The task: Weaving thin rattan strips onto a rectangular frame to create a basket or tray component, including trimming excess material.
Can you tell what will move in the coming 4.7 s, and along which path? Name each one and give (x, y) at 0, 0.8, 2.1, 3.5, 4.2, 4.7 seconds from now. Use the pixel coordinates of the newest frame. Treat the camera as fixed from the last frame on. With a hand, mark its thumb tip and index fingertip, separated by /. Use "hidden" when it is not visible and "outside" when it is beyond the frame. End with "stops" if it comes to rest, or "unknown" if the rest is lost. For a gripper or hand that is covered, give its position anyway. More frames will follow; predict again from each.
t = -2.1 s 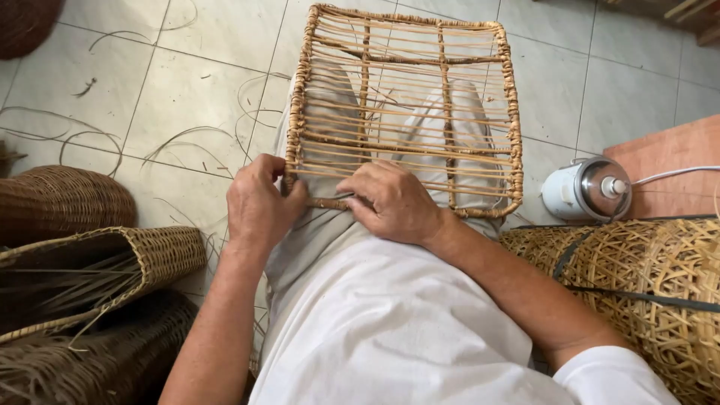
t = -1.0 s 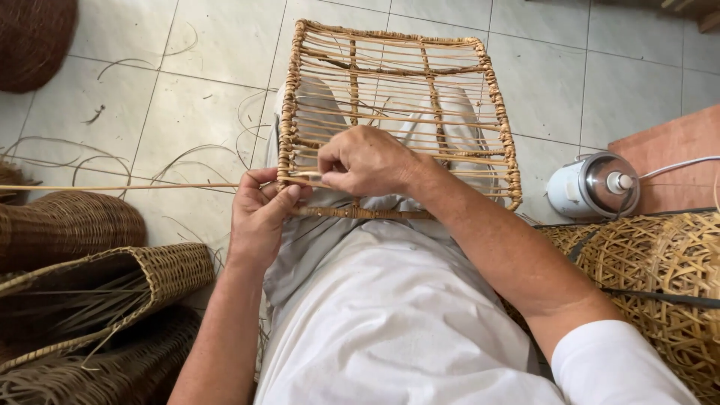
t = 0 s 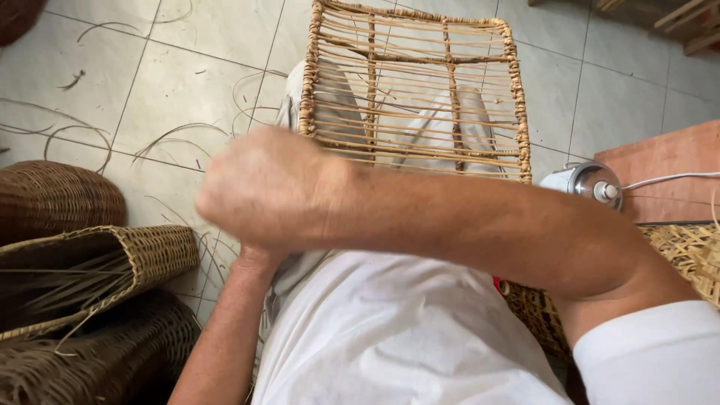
rectangular woven rattan frame: (414, 104) (422, 110) (406, 108) (396, 116) (406, 122) (409, 113)
long thin rattan strip: (302, 121) (211, 39) (321, 167) (347, 171) (275, 136) (296, 32)
left hand: (316, 198)/(301, 192) (329, 186)/(306, 165) (313, 179)/(297, 156) (304, 185)/(289, 165) (311, 193)/(296, 171) (322, 195)/(311, 175)
right hand: (244, 200)/(250, 209) (79, 166)/(149, 199) (332, 147)/(309, 132) (396, 176)/(395, 173) (246, 101)/(274, 97) (182, 113)/(218, 138)

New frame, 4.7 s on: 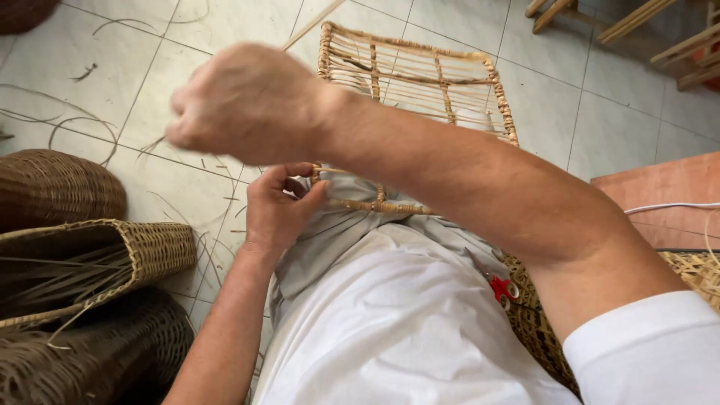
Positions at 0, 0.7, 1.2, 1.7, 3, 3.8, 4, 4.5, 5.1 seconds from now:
rectangular woven rattan frame: (414, 115) (422, 112) (421, 122) (464, 141) (426, 133) (420, 126) (421, 125) (426, 125) (414, 124)
long thin rattan strip: (309, 27) (265, 93) (204, 153) (206, 185) (178, 272) (143, 222) (139, 229) (155, 238) (289, 193)
left hand: (324, 191)/(314, 171) (317, 153)/(311, 148) (297, 163)/(295, 159) (340, 199)/(338, 194) (311, 200)/(307, 192) (280, 188)/(283, 188) (282, 185)/(285, 185) (303, 220)/(289, 193) (306, 201)/(287, 185)
right hand: (192, 100)/(226, 128) (203, 187)/(160, 162) (494, 144)/(551, 109) (557, 171)/(575, 148) (320, 205)/(332, 204) (315, 202)/(303, 187) (318, 195)/(305, 187) (319, 194)/(307, 188) (402, 174)/(394, 140)

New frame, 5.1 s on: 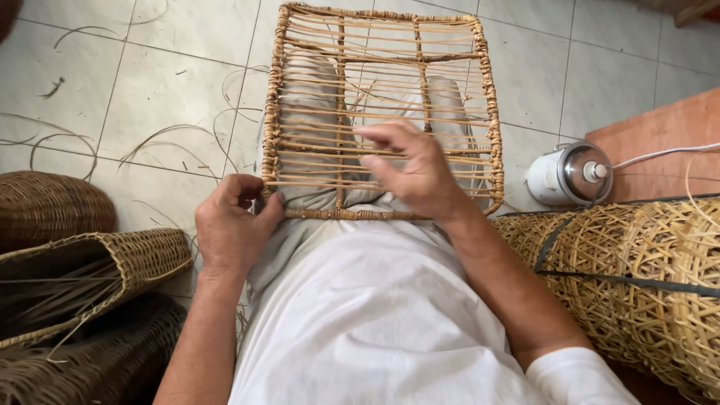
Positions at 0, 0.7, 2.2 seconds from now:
long thin rattan strip: (263, 194) (181, 201) (307, 203)
left hand: (281, 200)/(260, 186) (276, 185)/(245, 169) (288, 197)/(267, 181)
right hand: (365, 164)/(354, 131) (315, 196)/(314, 191) (331, 226)/(360, 237)

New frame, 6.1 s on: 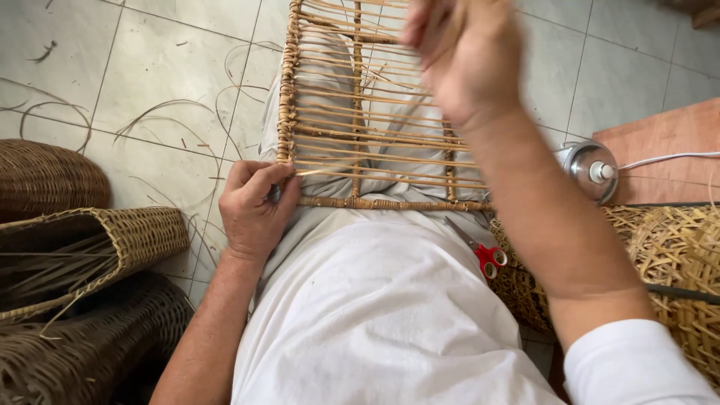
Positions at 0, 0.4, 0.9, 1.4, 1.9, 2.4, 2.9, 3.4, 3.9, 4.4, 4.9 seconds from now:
long thin rattan strip: (399, 126) (415, 125) (412, 111) (383, 101) (410, 93) (403, 98) (382, 86) (381, 87) (390, 131) (408, 114) (443, 114)
right hand: outside (291, 114)/(287, 114) (297, 110)/(298, 105) (288, 111)/(292, 107) (305, 85)/(306, 77) (303, 114)/(304, 108) (300, 131)/(302, 126) (299, 140)/(293, 134) (300, 160)/(304, 168) (299, 168)/(295, 156) (308, 135)/(309, 117)

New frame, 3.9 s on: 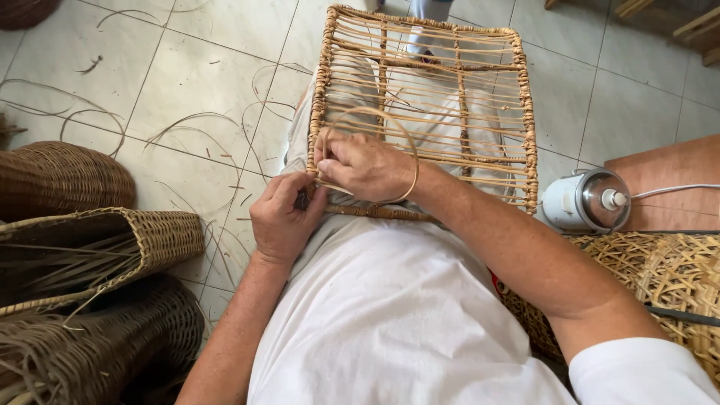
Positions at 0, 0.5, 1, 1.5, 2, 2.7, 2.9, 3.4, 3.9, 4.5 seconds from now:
long thin rattan strip: (412, 144) (429, 129) (463, 130) (451, 120) (445, 125) (448, 181) (433, 141) (426, 118) (407, 106) (455, 198)
left hand: (325, 186)/(310, 177) (327, 185)/(315, 178) (327, 186)/(310, 173) (327, 185)/(309, 159) (328, 187)/(313, 171) (329, 185)/(312, 177) (328, 186)/(312, 179) (329, 185)/(316, 183) stops
right hand: (325, 167)/(327, 176) (322, 176)/(318, 165) (333, 145)/(335, 128) (324, 150)/(325, 138) (320, 135)/(320, 134) (330, 171)/(330, 169) (326, 162)/(319, 159) (326, 161)/(317, 156) (323, 162)/(314, 155) (383, 211)/(369, 182)

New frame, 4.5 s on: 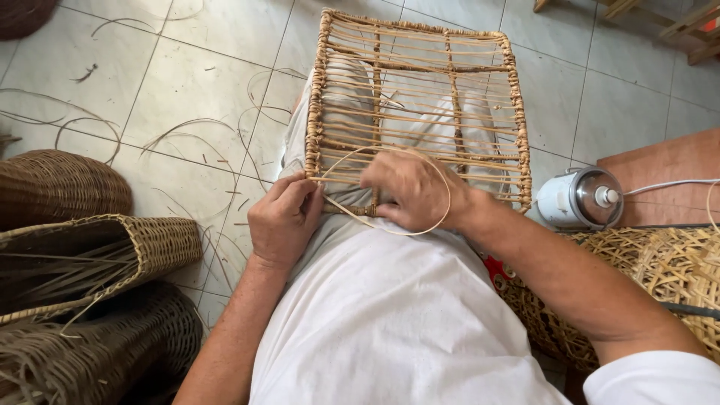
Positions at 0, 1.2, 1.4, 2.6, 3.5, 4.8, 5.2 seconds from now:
long thin rattan strip: (448, 197) (265, 238) (268, 251) (297, 137) (307, 159) (296, 236) (303, 197)
left hand: (320, 187)/(313, 187) (208, 306)/(205, 314) (206, 323)/(209, 323) (320, 179)/(306, 184) (301, 209)/(300, 184) (274, 320)/(280, 299) (311, 212)/(305, 184)
right hand: (377, 212)/(362, 183) (329, 171)/(335, 177) (325, 179)/(333, 185) (315, 149)/(315, 150) (308, 175)/(315, 170) (315, 178)/(301, 170) (308, 178)/(302, 173)

